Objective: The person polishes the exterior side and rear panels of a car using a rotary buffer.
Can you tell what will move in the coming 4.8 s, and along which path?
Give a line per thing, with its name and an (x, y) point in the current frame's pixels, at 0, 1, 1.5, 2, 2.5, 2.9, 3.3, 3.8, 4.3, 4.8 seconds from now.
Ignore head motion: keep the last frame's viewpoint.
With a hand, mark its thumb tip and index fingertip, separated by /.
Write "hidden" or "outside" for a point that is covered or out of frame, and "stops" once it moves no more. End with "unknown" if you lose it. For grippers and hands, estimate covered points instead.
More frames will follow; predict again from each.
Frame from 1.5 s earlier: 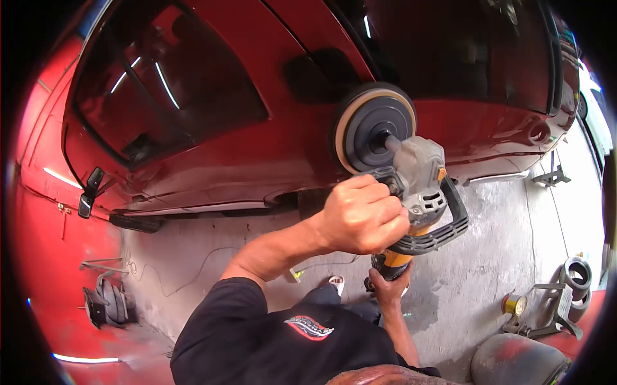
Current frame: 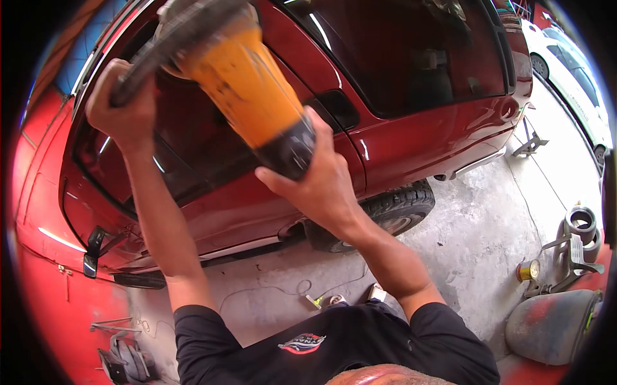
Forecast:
yellow and grey rotary buffer: (217, 53) (317, 136) (234, 101) (178, 92) (283, 162) (179, 97) (215, 131) (264, 138) (161, 54) (267, 124)
left hand: (146, 59)/(133, 71) (268, 139)/(246, 150) (170, 103)/(161, 117) (118, 88)/(107, 89) (228, 178)/(213, 186) (118, 79)/(105, 73) (156, 119)/(145, 113) (216, 133)/(197, 137) (97, 29)/(95, 30) (202, 117)/(189, 136)
right hand: (265, 175)/(316, 108) (317, 231)/(358, 196) (269, 204)/(311, 152) (215, 183)/(257, 125) (293, 245)/(328, 217) (202, 190)/(248, 137) (236, 218)/(280, 175) (287, 222)/(319, 193) (174, 114)/(220, 60) (285, 216)/(328, 173)

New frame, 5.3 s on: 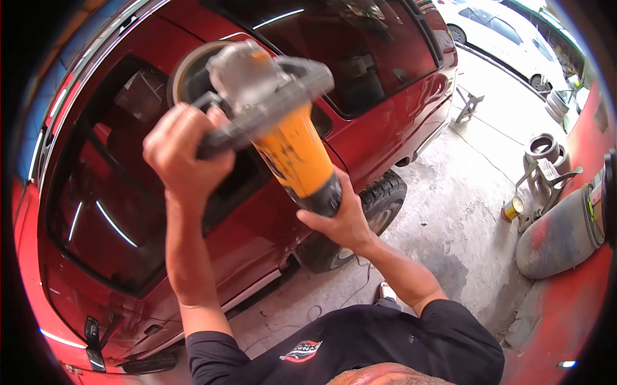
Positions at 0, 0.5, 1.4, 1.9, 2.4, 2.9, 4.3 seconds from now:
yellow and grey rotary buffer: (275, 120) (262, 110) (167, 52) outside outside outside outside
left hand: (215, 111)/(202, 131) (201, 103)/(190, 117) (87, 51)/(75, 50) unknown
right hand: (301, 215)/(328, 161) (294, 203)/(320, 147) (203, 128)/(240, 66) (236, 49)/(267, 18) (338, 3)/outside (383, 3)/outside (377, 4)/outside

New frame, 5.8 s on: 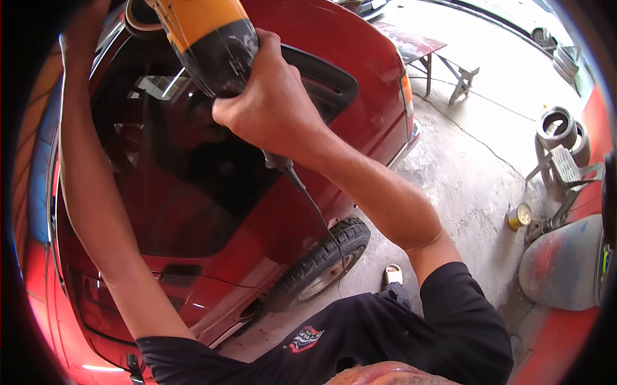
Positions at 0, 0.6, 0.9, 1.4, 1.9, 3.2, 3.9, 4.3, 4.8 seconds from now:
yellow and grey rotary buffer: (201, 24) (379, 84) (373, 88) (387, 78) (399, 70) (347, 25) (447, 160) (410, 232) (325, 335)
right hand: (225, 99)/(259, 45) (384, 180)/(396, 159) (384, 192)/(397, 167) unknown

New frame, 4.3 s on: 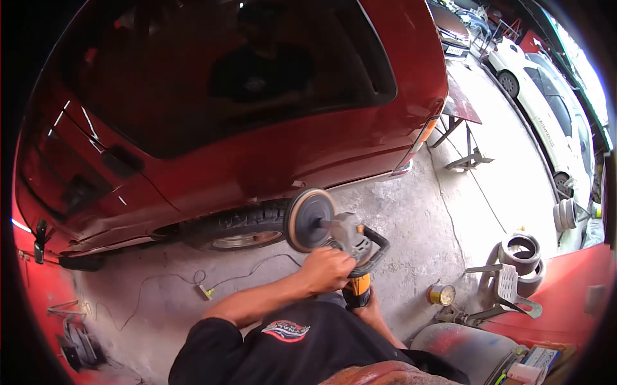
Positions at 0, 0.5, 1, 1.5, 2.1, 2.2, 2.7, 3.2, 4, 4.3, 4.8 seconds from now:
yellow and grey rotary buffer: (349, 248) (222, 293) (197, 319) (211, 318) (224, 311) (219, 309) (213, 291) (211, 275) (190, 254) (196, 256) (180, 253)
left hand: (346, 277)/(343, 269) (211, 307)/(205, 306) (193, 325)/(191, 330) (208, 320)/(207, 327) (225, 314)/(224, 319) (221, 315)/(220, 320) (220, 313)/(217, 321) (207, 301)/(197, 309) (170, 272)/(161, 277) (181, 275)/(172, 278) (168, 274)/(160, 281)
right hand: (347, 305)/(361, 282) (269, 324)/(270, 301) (249, 316)/(235, 300) (253, 298)/(238, 293) (262, 295)/(246, 291) (261, 297)/(243, 289) (256, 310)/(243, 285) (241, 302)/(245, 278) (202, 284)/(215, 268) (211, 288)/(222, 270) (193, 286)/(208, 267)

